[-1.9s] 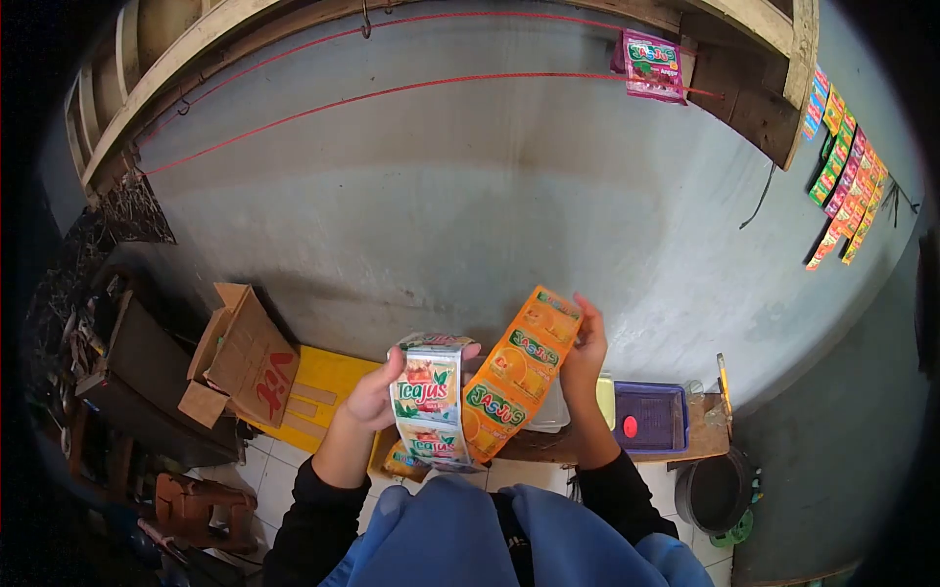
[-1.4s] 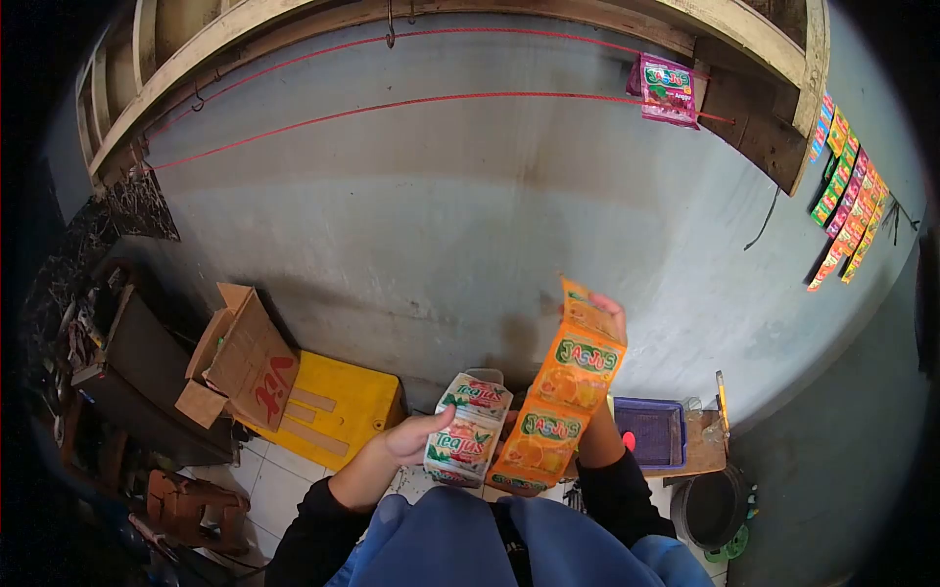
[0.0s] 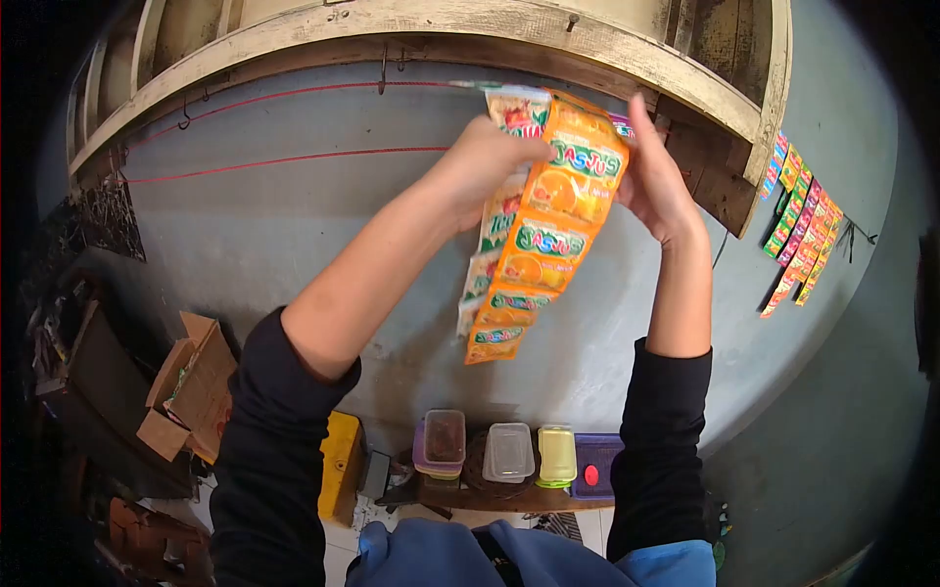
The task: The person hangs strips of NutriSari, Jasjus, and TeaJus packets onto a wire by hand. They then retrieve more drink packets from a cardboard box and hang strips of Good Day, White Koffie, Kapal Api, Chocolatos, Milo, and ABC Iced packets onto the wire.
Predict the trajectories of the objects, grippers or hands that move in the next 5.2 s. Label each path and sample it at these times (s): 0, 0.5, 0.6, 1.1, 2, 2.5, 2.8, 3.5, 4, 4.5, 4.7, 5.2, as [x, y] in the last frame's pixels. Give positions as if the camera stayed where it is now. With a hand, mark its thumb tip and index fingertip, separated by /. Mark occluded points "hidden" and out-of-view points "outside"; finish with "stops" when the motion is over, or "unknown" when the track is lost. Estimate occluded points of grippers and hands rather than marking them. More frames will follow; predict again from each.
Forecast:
white TeaJus packet strip: [496, 213] [458, 156] [459, 143] [442, 181] [462, 162] [464, 170] [465, 132] [452, 153] [486, 155] [493, 116] [466, 122] [430, 162]
orange Jasjus packet strip: [552, 227] [574, 189] [570, 190] [553, 238] [541, 223] [544, 225] [554, 213] stops
left hand: [556, 146]/[559, 133] [493, 61]/[466, 68] [485, 56]/[458, 68] [471, 82]/[479, 75] [454, 130]/[438, 104] [454, 212]/[440, 200] [438, 150]/[430, 138] [435, 133]/[425, 133] [466, 99]/[437, 101] [480, 84]/[478, 83] [444, 93]/[446, 87] [409, 161]/[398, 156]
right hand: [610, 111]/[586, 127] [572, 96]/[582, 101] [578, 96]/[600, 96] [567, 153]/[589, 144] [563, 203]/[595, 184] [521, 339]/[521, 325] [551, 329]/[561, 327] [539, 334]/[548, 331] [533, 332]/[539, 329] [528, 332]/[534, 329] [531, 335]/[538, 332] [533, 341]/[542, 328]

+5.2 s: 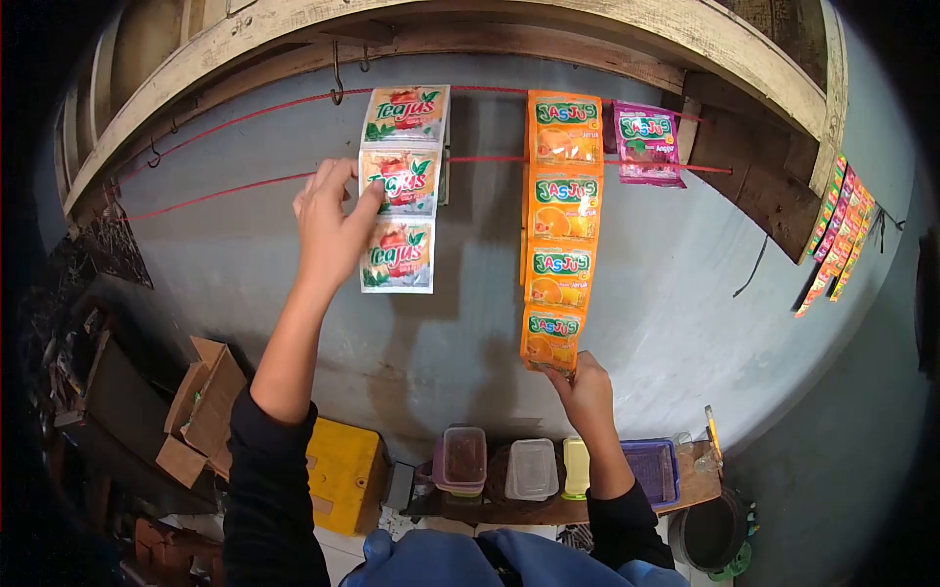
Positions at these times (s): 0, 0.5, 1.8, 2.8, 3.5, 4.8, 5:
white TeaJus packet strip: [402, 183] [417, 165] [410, 96] [405, 160] [405, 160] [445, 183] [490, 189]
orange Jasjus packet strip: [562, 227] [557, 211] [557, 211] [619, 188] [565, 161] [553, 216] [560, 209]
left hand: [378, 183]/[367, 178] [402, 147]/[390, 126] [405, 82]/[401, 79] [487, 218]/[518, 184] [524, 178]/[509, 130] [448, 108]/[451, 82] [501, 116]/[508, 86]
right hand: [550, 374]/[560, 358] [450, 221]/[473, 193] [492, 147]/[482, 132] [647, 262]/[653, 247] [631, 177]/[626, 152] [584, 95]/[581, 93] [598, 100]/[596, 94]

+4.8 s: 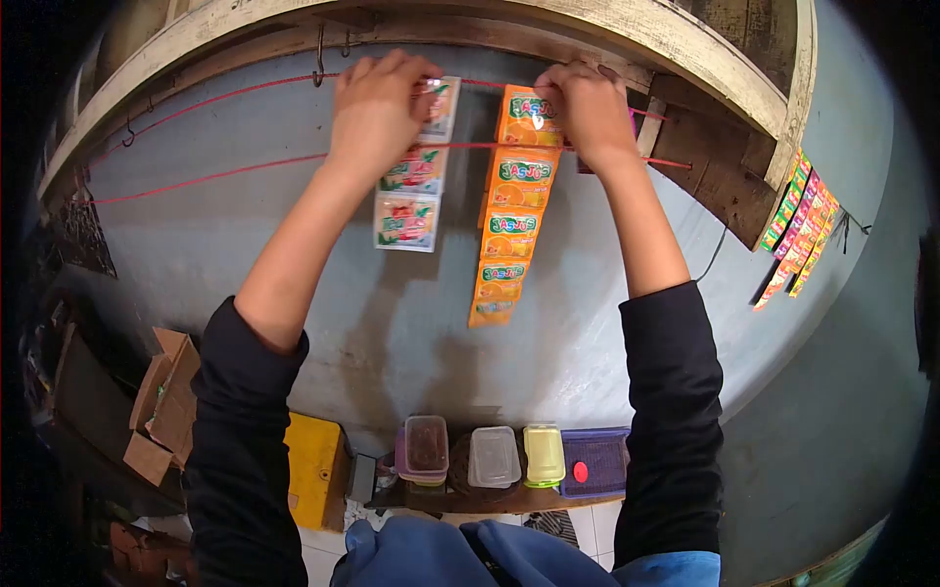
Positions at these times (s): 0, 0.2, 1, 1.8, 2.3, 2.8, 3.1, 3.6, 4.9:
white TeaJus packet strip: [416, 166] [459, 173] [507, 176] stops
orange Jasjus packet strip: [517, 203] [524, 195] [565, 212] stops
black Jasjus cincau packet strip: hidden hidden hidden hidden [166, 400] [166, 400] [169, 397] [167, 416] [121, 408]
left hand: [423, 95]/[429, 71] [473, 105]/[482, 77] [463, 250]/[458, 205] [152, 519]/[146, 509] [132, 464]/[129, 454] [155, 429]/[156, 422] [175, 422]/[169, 409] [164, 415]/[169, 412] [116, 407]/[121, 401]
right hand: [553, 90]/[551, 87] [567, 95]/[565, 90] [599, 209]/[600, 197] [172, 488]/[170, 464] [146, 438]/[148, 427] [183, 437]/[189, 430] [175, 423]/[177, 414] [170, 416]/[172, 416] [178, 425]/[189, 416]

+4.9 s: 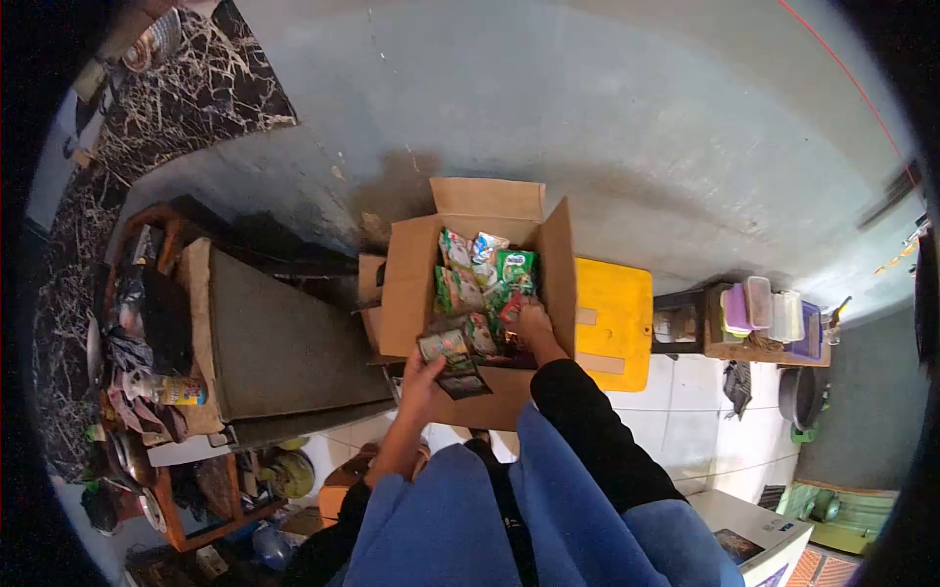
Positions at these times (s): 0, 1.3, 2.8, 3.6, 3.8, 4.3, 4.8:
black Jasjus cincau packet strip: [458, 352] [794, 371] hidden hidden hidden hidden hidden
pink Jasjus packet strip: [514, 308] [790, 420] hidden hidden hidden hidden hidden
left hand: [437, 354]/[431, 333] [784, 395]/[792, 349] unknown
right hand: [510, 322]/[523, 302] [810, 431]/[814, 419] unknown

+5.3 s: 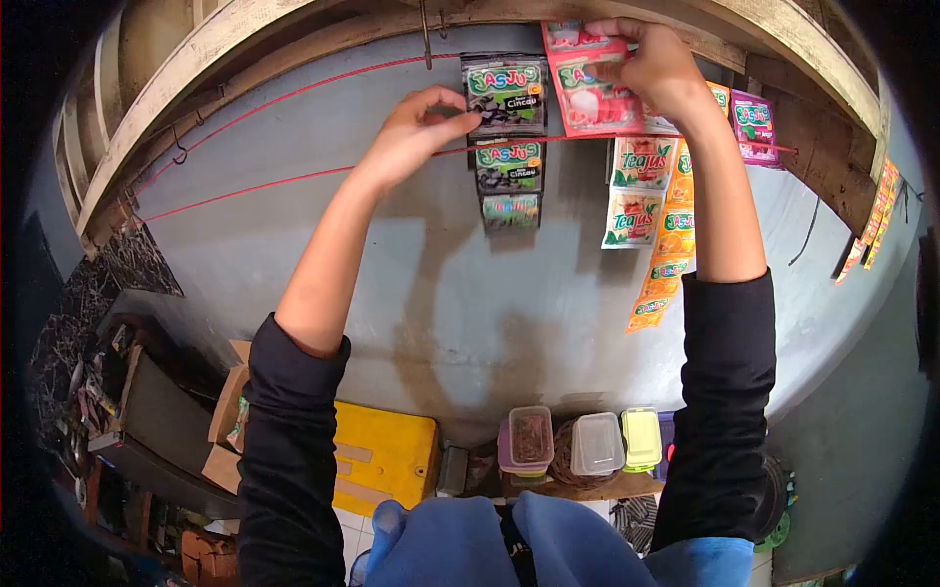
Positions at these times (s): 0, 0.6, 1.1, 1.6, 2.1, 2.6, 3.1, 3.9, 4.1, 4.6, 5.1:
black Jasjus cincau packet strip: [507, 144] [482, 138] [485, 172] [485, 172] hidden hidden hidden hidden hidden hidden hidden
pink Jasjus packet strip: [590, 82] [563, 90] [567, 95] [567, 95] hidden hidden hidden hidden hidden hidden hidden
green Milo packet strip: hidden hidden hidden hidden [272, 413] [272, 413] [272, 413] [290, 427] [295, 434] [313, 438] [338, 433]
dark red Chocolatos packet strip: hidden hidden hidden hidden hidden [242, 435] [253, 437] [268, 441] [265, 438] [268, 450] [266, 448]
left hand: [472, 127]/[460, 118] [454, 123]/[429, 106] [397, 312]/[369, 295] [242, 514]/[238, 505] [188, 513]/[192, 509] [199, 446]/[204, 447] [253, 432]/[256, 425] [248, 405]/[254, 405] [246, 417]/[251, 408] [245, 448]/[240, 433] [235, 431]/[237, 433]
right hand: [596, 65]/[595, 36] [569, 74]/[572, 55] [592, 318]/[591, 303] [360, 460]/[353, 458] [240, 471]/[243, 463] [229, 450]/[224, 436] [269, 436]/[273, 430] [276, 431]/[280, 431] [273, 427]/[277, 428] [269, 446]/[271, 441] [261, 450]/[268, 442]

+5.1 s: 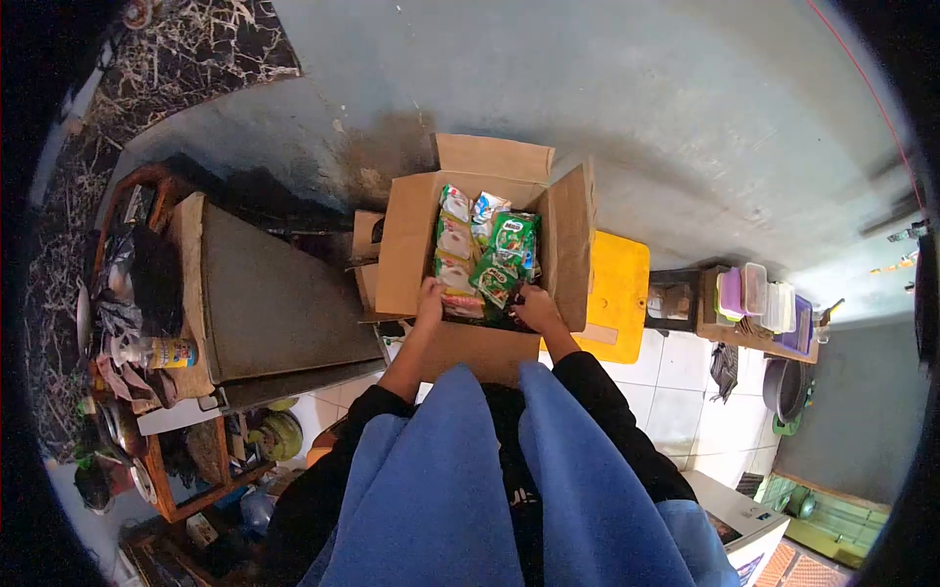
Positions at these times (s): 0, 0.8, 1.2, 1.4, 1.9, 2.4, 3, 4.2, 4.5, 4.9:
Good Day cappuccino packet strip: [455, 267] [365, 293] [295, 314] [319, 329] [312, 278] [404, 249] [447, 260] [355, 275] [365, 269] [390, 220]
white coffee packet strip: [455, 204] [455, 204] [455, 204] [463, 215] [466, 177] [478, 253] [511, 257] [515, 289] stops
left hand: [446, 286]/[446, 289] [333, 343]/[339, 307] [274, 383]/[247, 323] [247, 366]/[278, 323] [264, 309]/[294, 265] [356, 231]/[402, 221] [456, 303]/[431, 238] [311, 245]/[341, 236] [332, 230]/[363, 233] [361, 223]/[375, 209]
right hand: [513, 309]/[519, 294] [480, 269]/[481, 262] [473, 256]/[476, 246] [459, 246]/[456, 225] [493, 158]/[490, 140] [452, 223]/[416, 208] [552, 204]/[497, 220] [495, 323]/[496, 310] [496, 316]/[499, 311] [494, 322]/[506, 308]

